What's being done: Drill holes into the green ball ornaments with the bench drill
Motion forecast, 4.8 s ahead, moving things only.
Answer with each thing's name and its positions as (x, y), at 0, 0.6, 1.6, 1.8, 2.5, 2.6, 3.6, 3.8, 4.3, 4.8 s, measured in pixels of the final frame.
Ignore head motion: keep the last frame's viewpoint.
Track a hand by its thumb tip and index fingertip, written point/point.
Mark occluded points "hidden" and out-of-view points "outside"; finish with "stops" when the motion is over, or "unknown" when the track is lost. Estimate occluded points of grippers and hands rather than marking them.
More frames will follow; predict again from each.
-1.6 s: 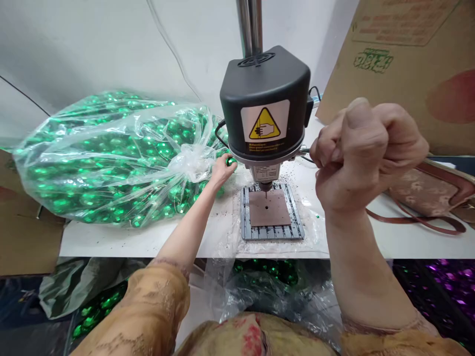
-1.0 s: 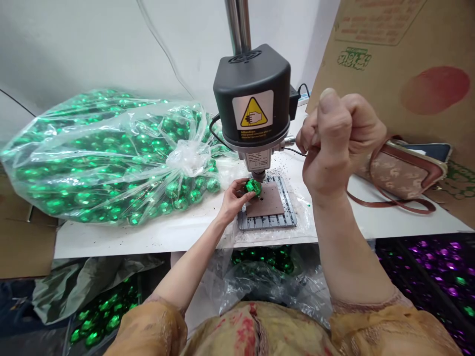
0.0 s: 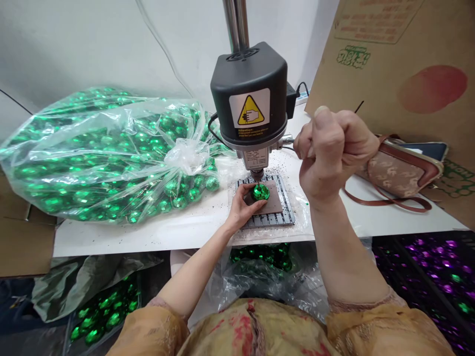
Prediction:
green ball ornament: (260, 193) (261, 193) (264, 209) (290, 251) hidden hidden hidden hidden hidden hidden
green ball ornament: hidden hidden hidden hidden hidden hidden (242, 192) (244, 192) (255, 191) (260, 193)
left hand: (268, 200)/(257, 186) (267, 200)/(257, 186) (274, 219)/(261, 207) (291, 261)/(291, 249) unknown
right hand: (322, 112)/(328, 154) (312, 150)/(321, 176) (319, 78)/(325, 131) (320, 80)/(326, 132) (320, 87)/(322, 140) (321, 89)/(322, 140) (323, 95)/(325, 144) (323, 96)/(325, 144) (320, 101)/(323, 146) (319, 117)/(327, 157)

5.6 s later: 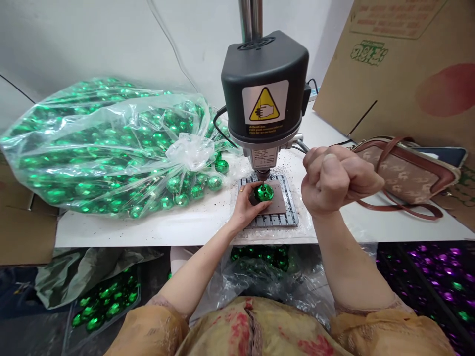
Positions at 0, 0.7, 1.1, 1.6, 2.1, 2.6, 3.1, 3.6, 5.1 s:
green ball ornament: (264, 193) (263, 193) (255, 202) (258, 209) (261, 217) (257, 218) (253, 220) (256, 221) (238, 217)
left hand: (271, 201)/(261, 184) (270, 200)/(259, 185) (264, 209)/(252, 196) (266, 219)/(249, 210) (270, 227)/(255, 213) (266, 226)/(250, 214) (263, 226)/(247, 213) (265, 230)/(251, 220) (249, 216)/(231, 214)
right hand: (322, 160)/(334, 184) (334, 57)/(345, 115) (347, 48)/(344, 111) (349, 37)/(344, 110) (349, 37)/(345, 110) (355, 37)/(345, 111) (353, 48)/(344, 115) (356, 49)/(345, 115) (349, 61)/(345, 121)

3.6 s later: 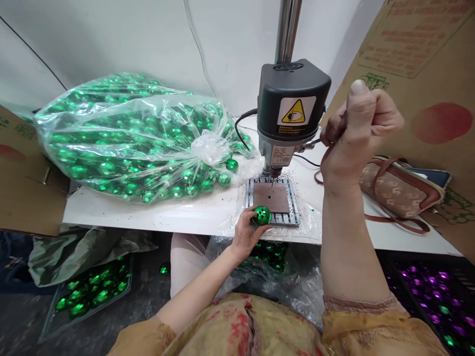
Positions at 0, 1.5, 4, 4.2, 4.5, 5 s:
green ball ornament: (261, 216) (245, 210) hidden hidden hidden hidden
bench drill feed lever: (316, 141) (314, 144) hidden hidden (326, 142) (309, 139)
left hand: (269, 225)/(257, 214) (255, 211)/(239, 206) unknown

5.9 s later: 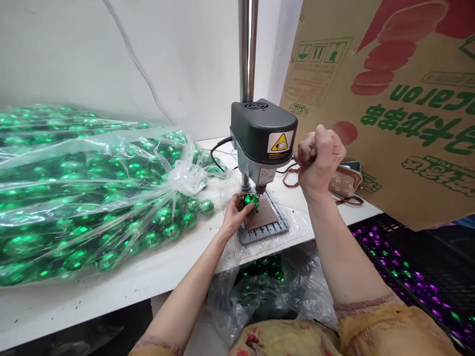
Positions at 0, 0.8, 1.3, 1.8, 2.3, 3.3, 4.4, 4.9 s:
green ball ornament: (251, 203) (259, 206) (261, 206) (260, 206) (261, 205) hidden hidden hidden
green ball ornament: (206, 208) (206, 208) (206, 208) (206, 208) (206, 208) (206, 208) (211, 199) (224, 196)
left hand: (255, 202)/(247, 195) (265, 214)/(256, 200) (265, 214)/(255, 200) (265, 214)/(256, 199) (265, 213)/(257, 199) (287, 280)/(296, 267) (205, 193)/(208, 186) (226, 189)/(222, 189)
right hand: (320, 126)/(319, 154) (320, 131)/(318, 158) (317, 154)/(320, 177) (314, 162)/(321, 181) (310, 169)/(319, 185) (315, 128)/(323, 153) (317, 130)/(319, 154) (318, 131)/(320, 157)

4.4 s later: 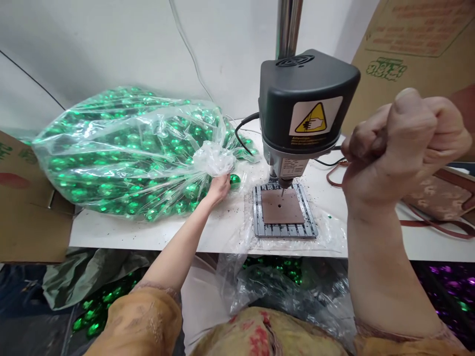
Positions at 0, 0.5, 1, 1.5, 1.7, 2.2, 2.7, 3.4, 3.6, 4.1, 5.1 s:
green ball ornament: (234, 181) (245, 180) (261, 191) (270, 194) (276, 196) (282, 201) (284, 200) (284, 201) (283, 201) (284, 200) hidden
left hand: (228, 174)/(233, 167) (246, 174)/(244, 173) (261, 194)/(258, 180) (272, 195)/(264, 187) (279, 201)/(270, 188) (288, 211)/(280, 191) (288, 211)/(279, 192) (288, 211)/(279, 192) (288, 210)/(279, 192) (288, 209)/(278, 191) (241, 168)/(243, 163)
right hand: (403, 96)/(391, 145) (404, 98)/(391, 150) (409, 93)/(389, 151) (415, 96)/(388, 147) (413, 97)/(387, 147) (425, 88)/(392, 146) (394, 135)/(386, 181) (368, 164)/(368, 193) (364, 167)/(374, 192) (384, 142)/(376, 182) (402, 89)/(389, 142)

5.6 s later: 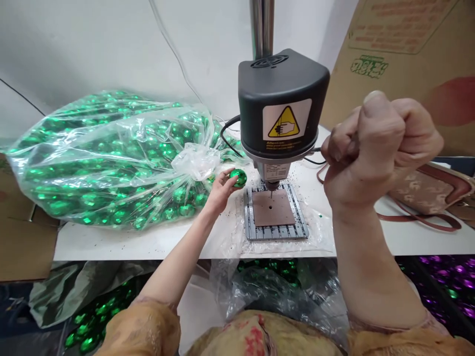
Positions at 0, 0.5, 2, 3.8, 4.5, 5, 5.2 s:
green ball ornament: (237, 178) (263, 197) (272, 203) hidden hidden hidden hidden
green ball ornament: hidden hidden hidden hidden (260, 196) (269, 197) (271, 200)
bench drill feed lever: (317, 149) (320, 153) (316, 159) (317, 146) (318, 149) stops
left hand: (238, 174)/(235, 169) (265, 202)/(258, 191) (277, 213)/(270, 194) unknown
right hand: (370, 99)/(367, 154) (377, 93)/(362, 148) (344, 171)/(356, 196) (371, 79)/(362, 139) (371, 81)/(366, 134) (372, 79)/(367, 137) (372, 84)/(367, 138)

